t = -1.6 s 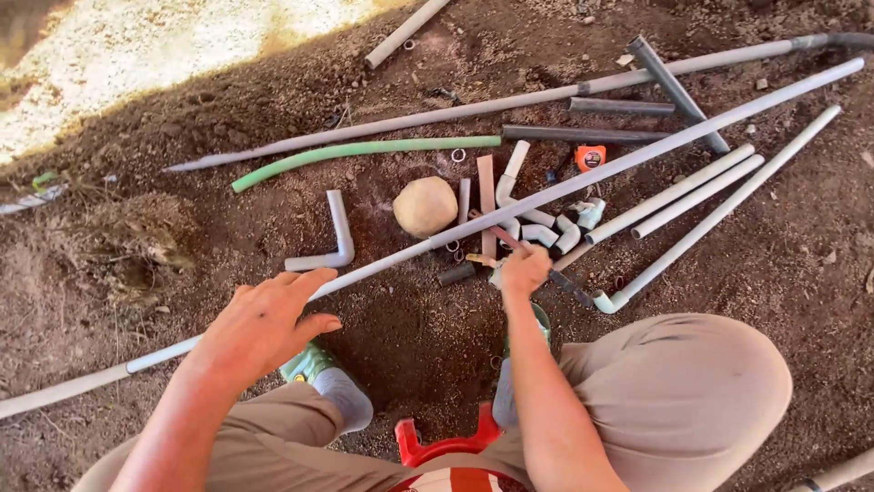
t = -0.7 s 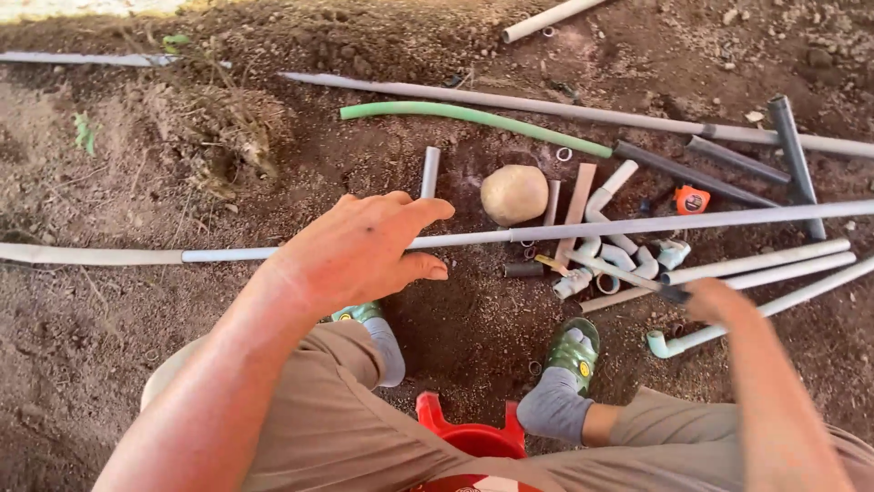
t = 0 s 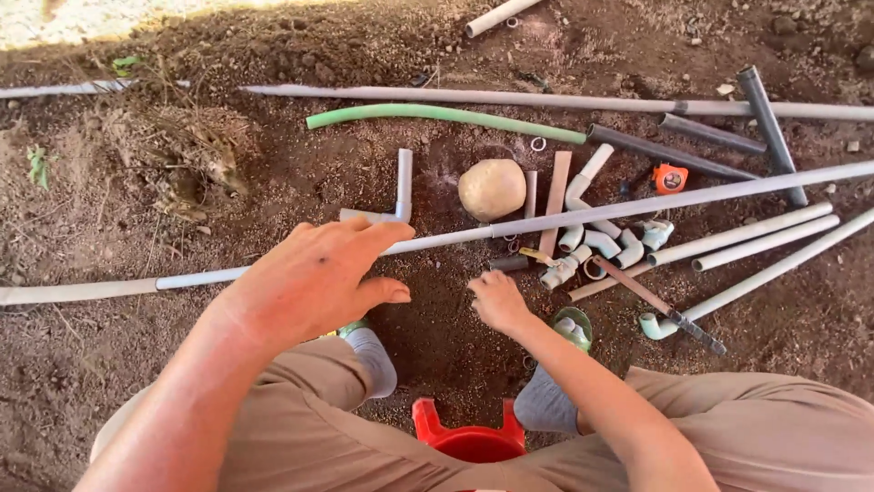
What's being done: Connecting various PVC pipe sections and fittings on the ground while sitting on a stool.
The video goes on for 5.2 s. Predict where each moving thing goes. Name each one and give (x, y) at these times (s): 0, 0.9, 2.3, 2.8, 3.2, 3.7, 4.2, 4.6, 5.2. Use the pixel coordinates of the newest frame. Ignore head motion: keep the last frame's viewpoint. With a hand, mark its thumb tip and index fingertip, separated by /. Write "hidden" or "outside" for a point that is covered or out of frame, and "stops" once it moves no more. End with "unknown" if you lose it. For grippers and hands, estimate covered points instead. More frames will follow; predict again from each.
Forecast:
rusty saw blade with black handle: (658, 303) (658, 303) (658, 303) (658, 303) (658, 303) (658, 303) (658, 303) (617, 284) (562, 259)
roll of black electrical tape: (595, 268) (595, 268) (595, 268) (595, 268) (595, 268) (598, 268) (567, 244) (524, 211) (467, 249)
short dark grey pipe piece: (509, 264) (509, 264) (493, 256) (491, 267) stops
left hand: (406, 293)/(409, 228) (477, 279)/(486, 214) (503, 177)/(452, 222) (413, 175)/(415, 180) (454, 207)/(455, 205) (480, 220)/(481, 202) (483, 241)/(471, 217) (465, 235)/(467, 200) (468, 242)/(482, 229)
right hand: (480, 300)/(477, 293) (544, 279)/(550, 263) (494, 270)/(500, 254) (649, 225)/(640, 221) (754, 250)/(738, 240) (591, 292)/(587, 288) (591, 276)/(589, 283) (553, 210)/(543, 209) (579, 262)/(587, 238)

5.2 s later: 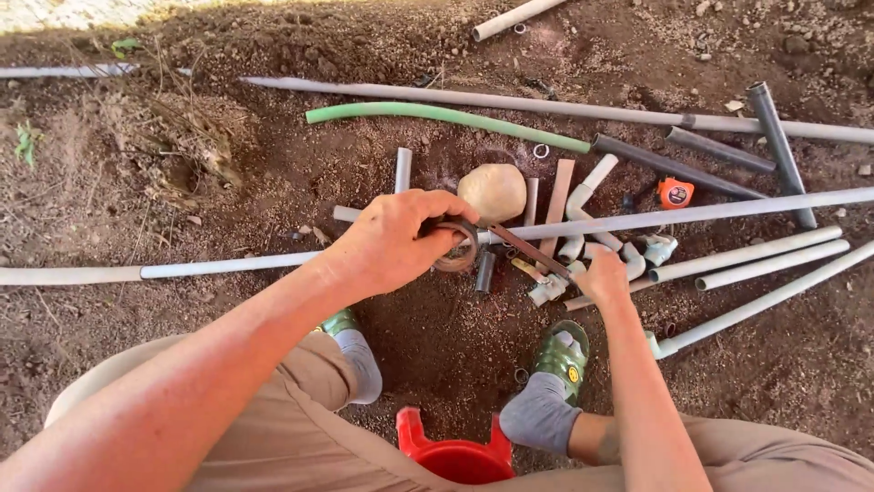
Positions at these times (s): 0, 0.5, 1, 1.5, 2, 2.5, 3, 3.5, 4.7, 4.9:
rusty saw blade with black handle: (557, 269) (618, 261) (650, 282) (650, 282) (650, 282) (650, 282) (650, 282) (645, 280) (671, 317) (671, 317)
roll of black electrical tape: (452, 245) (439, 216) (460, 227) (464, 248) (483, 249) (499, 275) (502, 280) (494, 296) (500, 290) (487, 299)
left hand: (451, 236)/(467, 223) (462, 200)/(462, 185) (469, 161)/(482, 188) (486, 190)/(496, 203) (495, 276)/(498, 208) (505, 311)/(505, 240) (497, 279)/(497, 276) (492, 290)/(496, 291) (499, 301)/(503, 303) (488, 304)/(492, 308)
right hand: (575, 273)/(584, 249) (605, 306)/(616, 304) (547, 205)/(544, 189) (464, 253)/(467, 238) (499, 228)/(501, 225) (514, 234)/(518, 234) (515, 237)/(507, 240) (623, 306)/(641, 300) (512, 248)/(518, 237) (505, 252)/(513, 242)

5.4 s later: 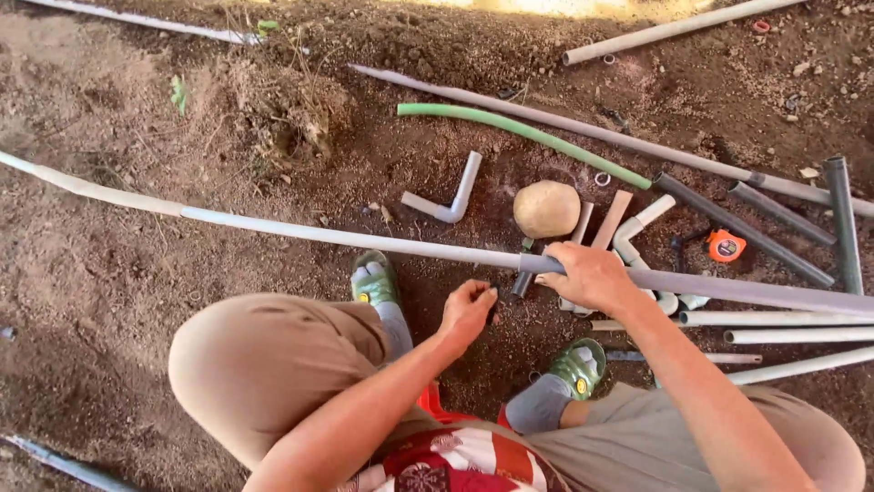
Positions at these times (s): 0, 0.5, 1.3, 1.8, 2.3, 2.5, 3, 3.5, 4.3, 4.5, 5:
long joined grey-white PVC pipe: (526, 262) (515, 295) (515, 289) (511, 284) (515, 290) (515, 288) (517, 295) (518, 288) (513, 295) (514, 294) (513, 288)
roll of black electrical tape: (489, 306) (497, 297) (507, 304) (504, 320) (510, 292) (517, 253) (498, 231) (503, 259) (489, 299) (488, 299) (495, 312)
left hand: (494, 290)/(493, 291) (501, 285)/(501, 278) (513, 292)/(517, 292) (504, 311)/(497, 307) (509, 291)/(505, 274) (515, 246)/(509, 225) (510, 214)/(496, 200) (511, 251)/(506, 248) (505, 303)/(493, 275) (504, 299)/(497, 287) (502, 302)/(506, 304)
right hand: (540, 278)/(543, 259) (521, 311)/(515, 274) (519, 304)/(508, 280) (516, 294)/(504, 272) (514, 301)/(504, 277) (514, 304)/(506, 281) (517, 312)/(511, 286) (510, 306)/(501, 285) (511, 312)/(501, 296) (508, 308)/(501, 289) (509, 298)/(504, 279)

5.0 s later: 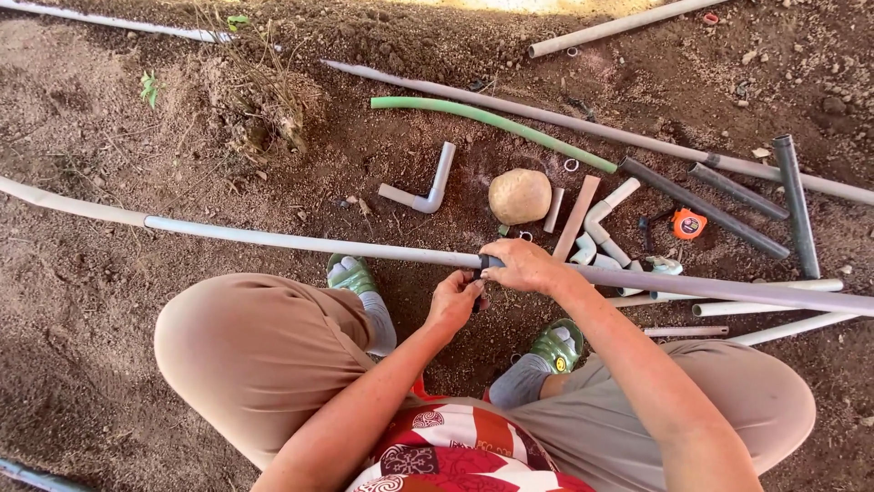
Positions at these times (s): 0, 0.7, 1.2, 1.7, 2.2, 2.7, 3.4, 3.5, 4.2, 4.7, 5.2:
long joined grey-white PVC pipe: (486, 262) (488, 267) (491, 272) (486, 273) (480, 269) (483, 276) (521, 253) stops
roll of black electrical tape: (472, 292) (468, 291) (466, 296) (467, 301) (486, 326) (485, 311) (496, 265) (505, 264) (496, 261) stops
left hand: (479, 282)/(483, 284) (472, 290)/(473, 293) (470, 298)/(467, 298) (477, 303)/(478, 299) (486, 304)/(487, 288) (482, 287)/(487, 276) (482, 259)/(483, 240) (489, 261)/(491, 237) (467, 255)/(477, 240) (467, 252)/(481, 230) (467, 252)/(478, 232)
right hand: (484, 276)/(480, 259) (475, 282)/(485, 269) (471, 287)/(485, 275) (487, 288)/(493, 271) (490, 282)/(487, 264) (492, 297)/(482, 280) (511, 230)/(508, 223) (518, 218)/(511, 208) (492, 280)/(498, 240) (496, 279)/(500, 246) (502, 269)/(501, 242)

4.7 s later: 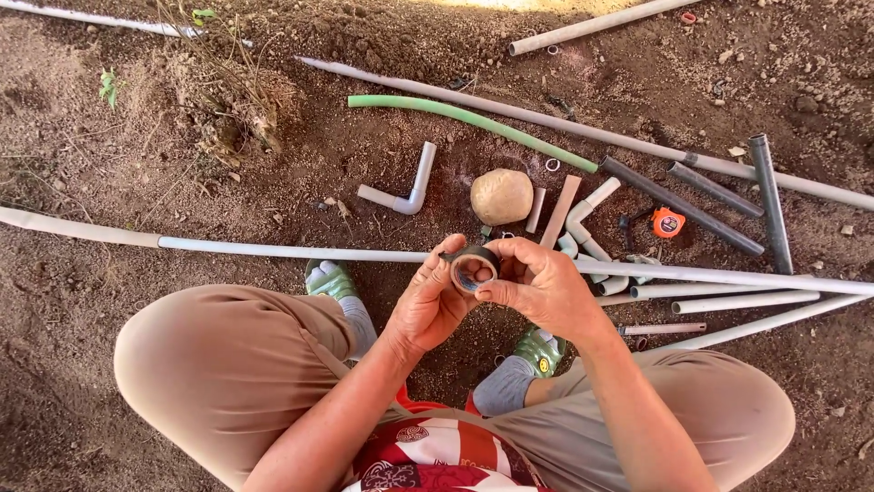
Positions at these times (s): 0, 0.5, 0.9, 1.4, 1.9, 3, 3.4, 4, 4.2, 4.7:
long joined grey-white PVC pipe: (505, 262) (505, 262) (505, 262) (505, 262) (459, 258) (490, 251) (585, 244) (606, 273) (607, 276) (617, 272)
roll of black electrical tape: (474, 268) (475, 265) (479, 259) (418, 230) (238, 68) (260, 67) (255, 80) (251, 68) (252, 67) (313, 74)
left hand: (445, 262)/(459, 239) (445, 262)/(456, 241) (448, 262)/(459, 236) (391, 230)/(390, 190) (227, 51)/(212, 30) (230, 51)/(211, 22) (225, 63)/(207, 38) (223, 57)/(206, 25) (229, 63)/(209, 20) (324, 96)/(307, 45)
right hand: (474, 293)/(478, 258) (480, 282)/(479, 253) (488, 267)/(480, 246) (482, 253)/(485, 242) (450, 274)/(455, 255) (454, 257)/(461, 252) (528, 245)/(534, 242) (553, 270)/(565, 270) (530, 271)/(540, 258) (527, 265)/(529, 256)

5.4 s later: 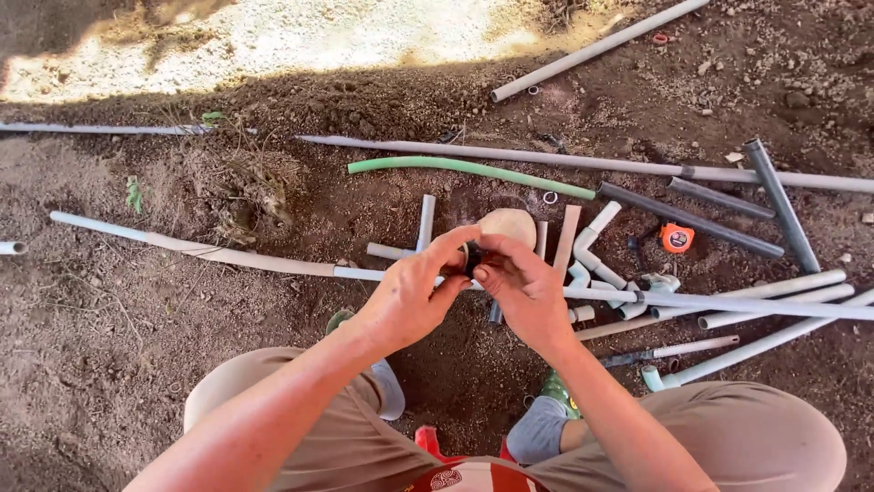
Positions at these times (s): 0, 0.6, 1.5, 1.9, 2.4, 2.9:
roll of black electrical tape: (467, 258) (535, 297) hidden hidden hidden hidden
left hand: (458, 279)/(475, 228) (500, 322)/(532, 268) (465, 326)/(479, 291) (491, 325)/(494, 294) (477, 293)/(474, 245) (248, 375)/(237, 349)
right hand: (478, 270)/(483, 234) (515, 307)/(540, 287) (775, 417)/(791, 426) (708, 316)/(722, 315) (715, 215)/(722, 208) unknown

